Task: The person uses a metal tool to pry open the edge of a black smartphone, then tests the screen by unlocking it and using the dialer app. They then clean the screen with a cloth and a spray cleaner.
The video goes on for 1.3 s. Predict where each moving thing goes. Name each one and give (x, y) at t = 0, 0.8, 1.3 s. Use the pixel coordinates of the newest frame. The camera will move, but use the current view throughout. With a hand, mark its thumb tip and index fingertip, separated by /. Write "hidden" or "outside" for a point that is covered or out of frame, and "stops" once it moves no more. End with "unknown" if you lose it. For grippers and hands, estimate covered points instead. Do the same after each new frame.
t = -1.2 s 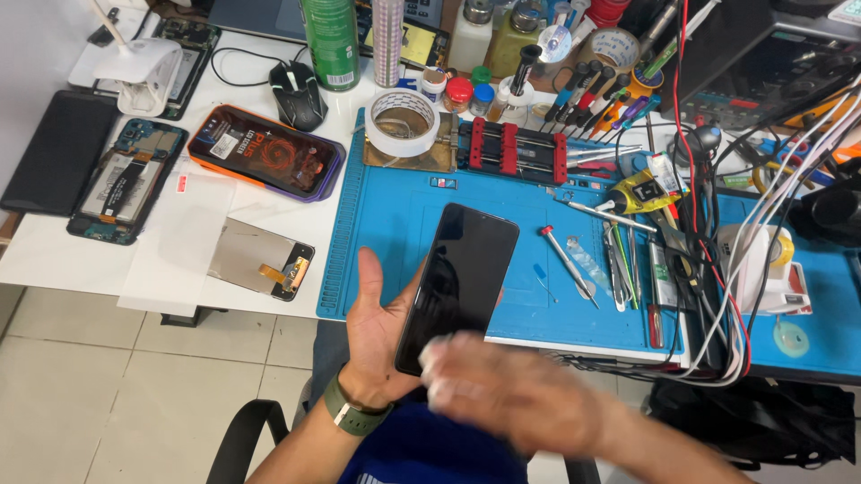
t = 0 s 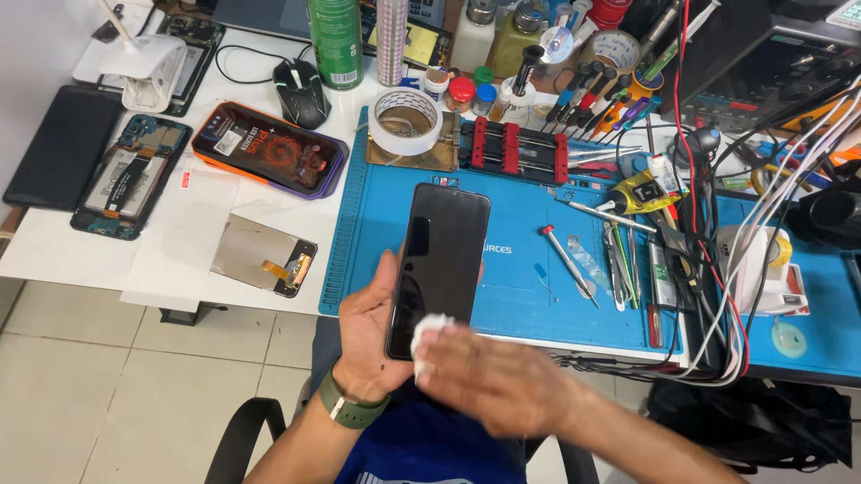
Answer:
black smartphone: (439, 272) (467, 328) (460, 292)
white cleaning cloth: (432, 343) (485, 244) (426, 362)
left hand: (387, 262)/(439, 242) (408, 301)/(480, 283) (348, 278)/(441, 270)
right hand: (470, 399)/(423, 387) (505, 313)/(465, 279) (446, 421)/(413, 397)

